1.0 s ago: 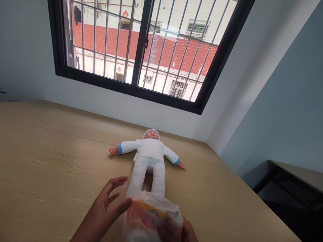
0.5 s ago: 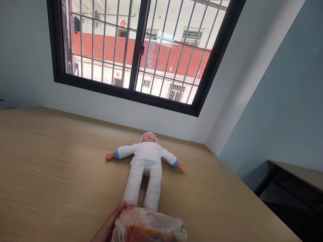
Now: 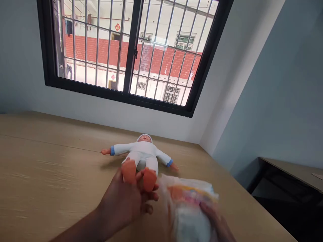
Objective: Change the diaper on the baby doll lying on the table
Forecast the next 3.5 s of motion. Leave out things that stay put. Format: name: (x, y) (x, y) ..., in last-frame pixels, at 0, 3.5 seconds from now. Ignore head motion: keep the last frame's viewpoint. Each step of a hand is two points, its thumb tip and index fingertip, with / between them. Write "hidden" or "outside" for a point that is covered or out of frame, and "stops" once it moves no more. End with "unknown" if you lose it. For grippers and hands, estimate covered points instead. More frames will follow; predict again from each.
white diaper with colorful waistband: (189, 210) (139, 183)
left hand: (135, 161)/(150, 175) (140, 227)/(145, 232)
right hand: (203, 194)/(193, 193) (138, 193)/(137, 188)

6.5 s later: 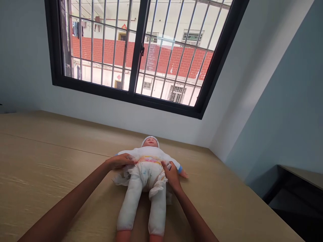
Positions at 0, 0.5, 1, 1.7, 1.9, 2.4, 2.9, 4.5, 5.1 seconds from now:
left hand: (138, 164)/(133, 165) (164, 181)/(169, 170) (165, 180)/(167, 176) (169, 190)/(168, 182) (167, 189)/(167, 178) (170, 191)/(165, 180) (168, 198)/(164, 175) (120, 172)/(123, 170) (123, 165)/(119, 165)
right hand: (162, 161)/(165, 165) (176, 169)/(179, 169) (167, 189)/(173, 186) (174, 178)/(176, 181) (175, 181)/(180, 185) (173, 177)/(176, 182) (167, 167)/(170, 173) (160, 163)/(159, 161) (119, 184)/(121, 183)

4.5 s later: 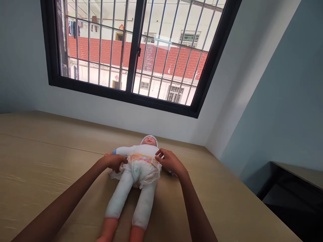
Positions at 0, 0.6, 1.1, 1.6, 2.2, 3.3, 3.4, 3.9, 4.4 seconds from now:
left hand: (116, 170)/(119, 168) (119, 163)/(116, 163) (116, 161)/(111, 163) (111, 160)/(111, 164) (125, 158)/(117, 162) (138, 154)/(131, 158) (140, 154)/(133, 158) (144, 157)/(136, 160) (141, 160)/(139, 160)
right hand: (155, 160)/(154, 158) (115, 180)/(116, 179) (112, 176)/(119, 169) (111, 173)/(113, 170) (117, 166)/(125, 164) (143, 165)/(144, 159) (143, 166)/(144, 159) (142, 166)/(143, 159) (146, 163)/(146, 163)

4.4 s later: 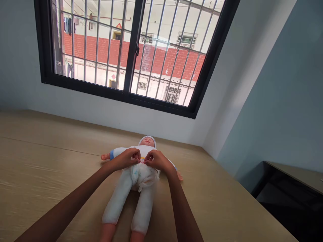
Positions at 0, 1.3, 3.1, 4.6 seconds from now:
left hand: (140, 161)/(138, 161) (142, 161)/(142, 163) (147, 162)/(145, 164) (146, 164)/(143, 165)
right hand: (146, 164)/(145, 164) (150, 162)/(146, 158) (146, 160)/(149, 156) (146, 164)/(144, 157)

